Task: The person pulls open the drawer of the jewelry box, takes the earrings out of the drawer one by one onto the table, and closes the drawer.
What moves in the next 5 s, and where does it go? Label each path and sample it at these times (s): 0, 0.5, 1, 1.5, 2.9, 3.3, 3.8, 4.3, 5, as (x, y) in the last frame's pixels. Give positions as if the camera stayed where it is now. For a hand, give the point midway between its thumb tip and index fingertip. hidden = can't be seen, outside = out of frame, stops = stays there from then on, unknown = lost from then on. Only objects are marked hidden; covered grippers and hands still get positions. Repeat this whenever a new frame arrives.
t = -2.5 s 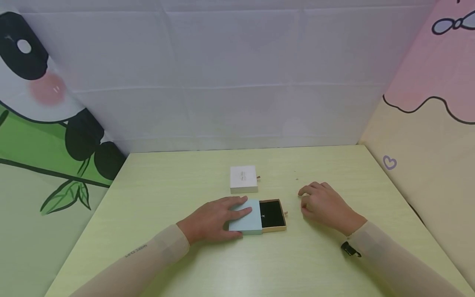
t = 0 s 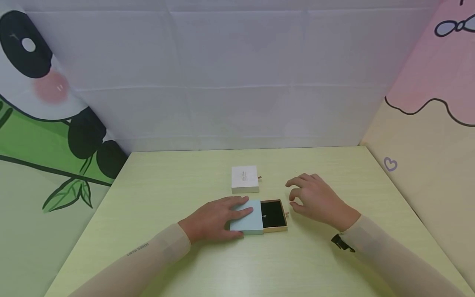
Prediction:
right hand: (286, 204) (283, 204) (279, 205) (275, 207) (262, 215) stops

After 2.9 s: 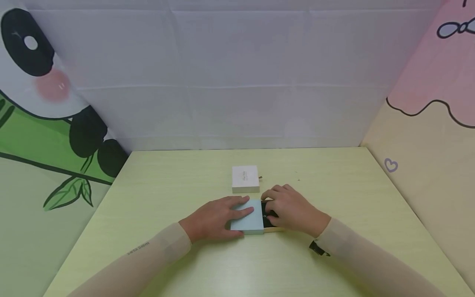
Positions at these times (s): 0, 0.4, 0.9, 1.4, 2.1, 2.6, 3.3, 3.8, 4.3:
right hand: (262, 215) (261, 216) (260, 215) (260, 214) (261, 212) (259, 209) (260, 208) (261, 207) (262, 204)

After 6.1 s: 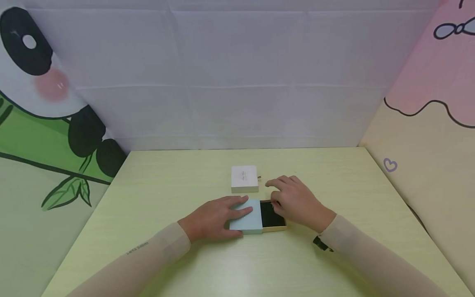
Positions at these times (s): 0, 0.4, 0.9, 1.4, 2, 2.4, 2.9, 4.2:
right hand: (267, 202) (268, 202) (269, 201) (271, 200) (273, 200) (274, 200) (274, 199) (278, 198)

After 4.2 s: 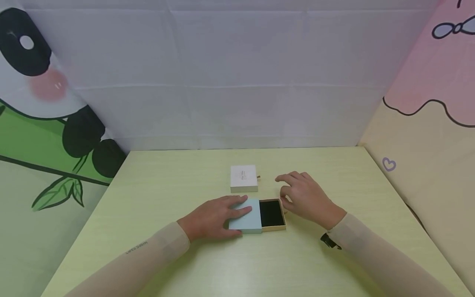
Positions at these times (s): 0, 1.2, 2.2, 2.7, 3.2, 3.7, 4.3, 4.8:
right hand: (276, 198) (281, 197) (285, 197) stops

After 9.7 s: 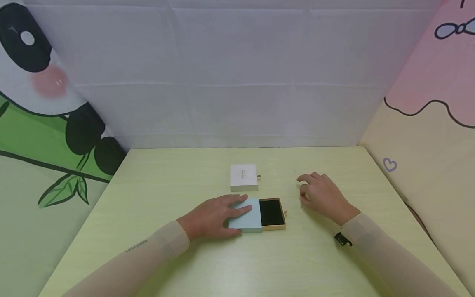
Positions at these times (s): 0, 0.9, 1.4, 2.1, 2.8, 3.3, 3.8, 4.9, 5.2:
right hand: (297, 197) (298, 197) (298, 197) (299, 197) (283, 210) (279, 214) stops

